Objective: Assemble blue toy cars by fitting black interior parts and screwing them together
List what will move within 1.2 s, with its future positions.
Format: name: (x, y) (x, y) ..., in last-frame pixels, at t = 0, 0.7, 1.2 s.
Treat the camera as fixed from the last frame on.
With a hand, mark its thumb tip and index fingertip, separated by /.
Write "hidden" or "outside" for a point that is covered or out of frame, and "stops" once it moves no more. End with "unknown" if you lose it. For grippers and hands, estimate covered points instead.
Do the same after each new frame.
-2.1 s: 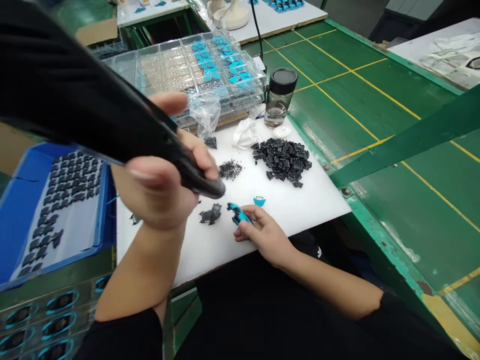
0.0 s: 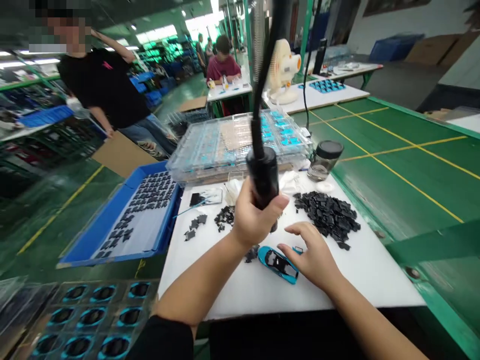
black electric screwdriver: (265, 187) (282, 138) (272, 136)
left hand: (285, 195)/(272, 178) (293, 163)/(272, 135) (220, 257)/(213, 244)
right hand: (280, 241)/(285, 231) (287, 260)/(289, 251) (291, 261)/(289, 257)

